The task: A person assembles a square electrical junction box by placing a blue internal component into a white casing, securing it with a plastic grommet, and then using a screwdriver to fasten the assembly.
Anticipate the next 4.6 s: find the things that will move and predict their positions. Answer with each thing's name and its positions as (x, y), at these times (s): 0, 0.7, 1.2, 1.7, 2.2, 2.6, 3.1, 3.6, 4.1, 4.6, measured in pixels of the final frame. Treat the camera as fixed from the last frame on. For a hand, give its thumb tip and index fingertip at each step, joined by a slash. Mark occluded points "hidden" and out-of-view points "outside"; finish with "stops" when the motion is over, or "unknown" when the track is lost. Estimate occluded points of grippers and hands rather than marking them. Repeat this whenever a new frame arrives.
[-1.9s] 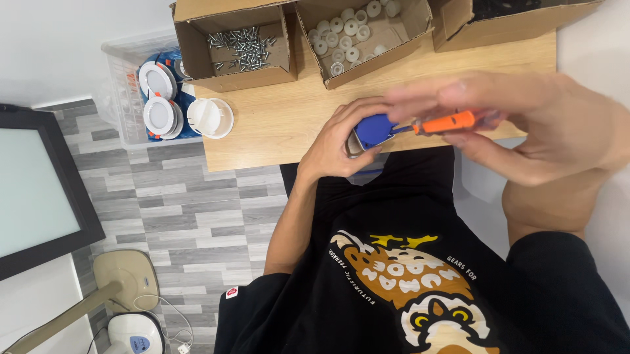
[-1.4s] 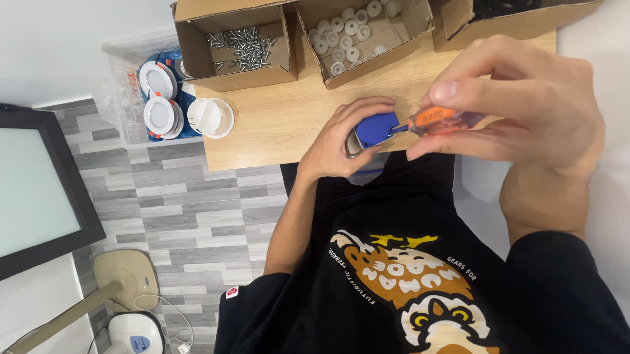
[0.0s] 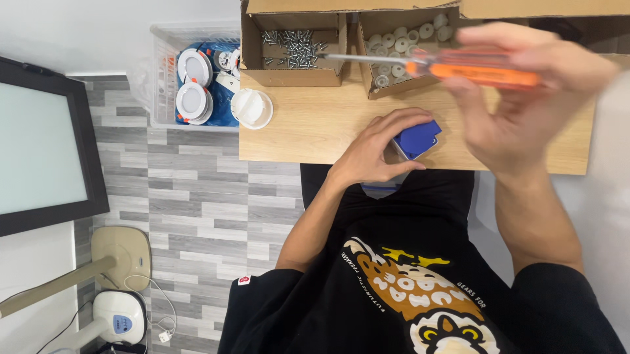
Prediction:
orange-handled screwdriver: (448, 68) (362, 53) (383, 52) (407, 53) (460, 74) (501, 119) (509, 139) (520, 141) (541, 134) (559, 141)
small metal screw: hidden hidden hidden (325, 43) (334, 54) (343, 105) (352, 124) (360, 130) (383, 142) (432, 158)
left hand: (426, 168)/(430, 119) (424, 166)/(422, 123) (425, 167)/(426, 120) (428, 171)/(430, 118) (390, 137)/(388, 113) (339, 125)/(337, 105) (354, 126)/(354, 119) (363, 132)/(360, 126) (386, 149)/(382, 142) (404, 157)/(435, 142)
right hand: (450, 71)/(527, 51) (354, 62)/(376, 48) (382, 64)/(414, 46) (414, 63)/(455, 53) (475, 75)/(542, 71) (544, 134)/(610, 118) (560, 150)/(618, 133) (583, 156)/(585, 125) (629, 133)/(589, 110) (615, 141)/(591, 103)

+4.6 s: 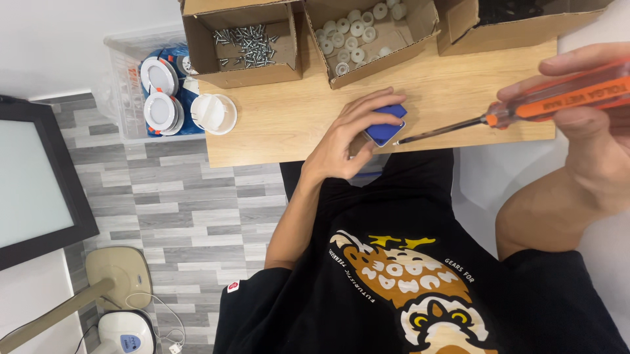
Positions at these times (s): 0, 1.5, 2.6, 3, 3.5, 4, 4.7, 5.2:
orange-handled screwdriver: (517, 111) (475, 105) (468, 118) (473, 129) (471, 131) (467, 123) (468, 120) (461, 120)
small metal screw: (396, 144) (397, 133) stops
left hand: (372, 145)/(399, 125) (382, 143)/(390, 109) stops
right hand: (568, 105)/(544, 67) (485, 121)/(528, 43) (449, 136)/(501, 65) (421, 140)/(500, 83) (482, 147)/(460, 120) (438, 153)/(496, 88) (428, 141)/(495, 99) (461, 139)/(489, 80)

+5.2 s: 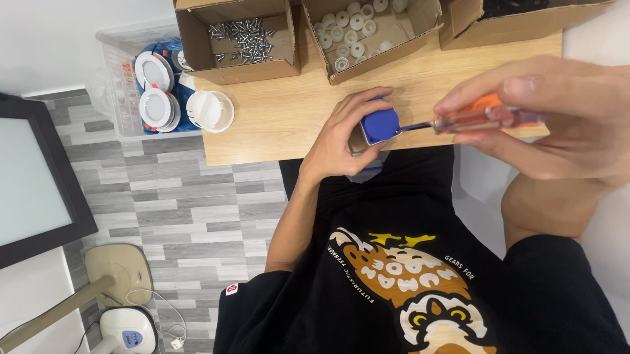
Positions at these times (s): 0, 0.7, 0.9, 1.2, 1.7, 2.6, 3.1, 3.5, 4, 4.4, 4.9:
orange-handled screwdriver: (465, 119) (464, 129) (460, 122) (463, 121) (462, 128) (464, 122) (462, 123) (464, 133) (462, 126) (468, 121) (458, 130)
right hand: (464, 137)/(496, 78) (475, 138)/(491, 106) (446, 143)/(491, 83) (418, 137)/(485, 85) (465, 143)/(472, 95) (468, 136)/(496, 101) (415, 129)/(482, 92) (471, 146)/(464, 114) (412, 135)/(469, 99) (468, 134)/(483, 74) (419, 142)/(461, 115)

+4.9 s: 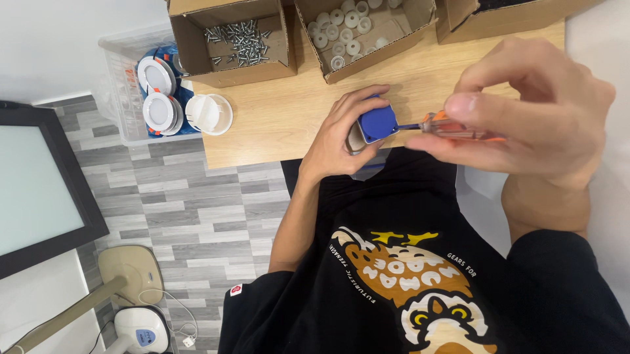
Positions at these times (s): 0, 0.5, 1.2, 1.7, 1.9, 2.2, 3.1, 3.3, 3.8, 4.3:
orange-handled screwdriver: (451, 126) (457, 133) (452, 113) (495, 99) (500, 74) (358, 38) (254, 21) (255, 24) (344, 28) (470, 86)
small metal screw: hidden hidden hidden hidden hidden hidden hidden hidden (220, 52) (314, 102)
left hand: (380, 140)/(387, 105) (382, 140)/(387, 104) (380, 140)/(382, 103) (381, 140)/(377, 101) (383, 141)/(378, 102) (382, 140)/(378, 101) (381, 141)/(378, 100) (381, 141)/(379, 101) (376, 144)/(369, 104) (314, 123)/(298, 100)
right hand: (413, 139)/(453, 111) (463, 136)/(458, 106) (418, 140)/(499, 68) (508, 108)/(523, 90) (578, 108)/(531, 62) (372, 46)/outside (248, 24)/(244, 5) (251, 26)/(246, 8) (367, 24)/outside (539, 87)/(575, 55)

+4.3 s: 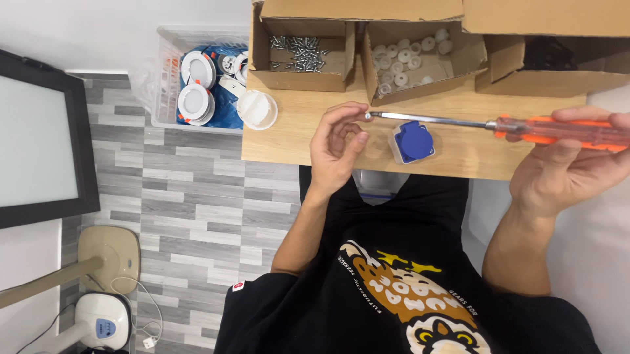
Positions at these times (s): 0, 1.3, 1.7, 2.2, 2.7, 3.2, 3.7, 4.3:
orange-handled screwdriver: (514, 128) (516, 148) (512, 152) (511, 159) (544, 165) (580, 160) (579, 164) (545, 141)
small metal screw: (368, 116) (376, 138) (376, 145) (379, 154) (408, 175) (429, 156) (437, 168) (431, 152)
left hand: (366, 133)/(357, 111) (374, 144)/(370, 137) (381, 152)/(374, 145) (386, 157)/(377, 154) (414, 177)/(407, 174) (405, 157)/(423, 135) (403, 161)/(418, 140) (403, 166)/(425, 128)
right hand: (576, 138)/(610, 117) (575, 157)/(603, 137) (575, 163)/(599, 141) (575, 168)/(603, 145) (624, 162)/(607, 143) outside/(621, 159) outside/(618, 159) (603, 143)/(587, 104)

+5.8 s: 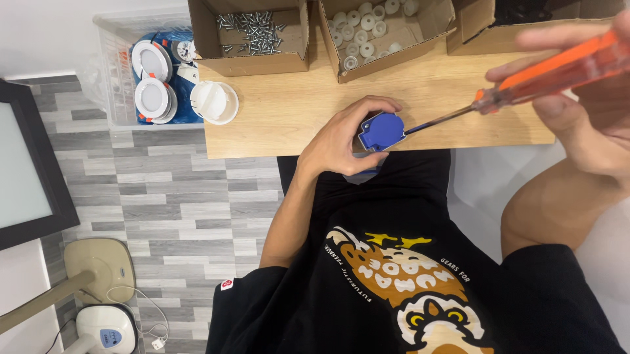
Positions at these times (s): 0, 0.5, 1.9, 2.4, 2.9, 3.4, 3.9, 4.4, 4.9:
orange-handled screwdriver: (512, 91) (509, 98) (502, 106) (490, 124) (497, 121) (495, 128) (494, 117) (492, 119) (487, 124)
right hand: (548, 93)/(604, 17) (468, 115)/(579, 30) (479, 126)/(556, 43) (453, 149)/(535, 82) (462, 139)/(539, 77) (489, 144)/(532, 99) (455, 135)/(526, 63) (495, 133)/(529, 76) (455, 139)/(510, 86)

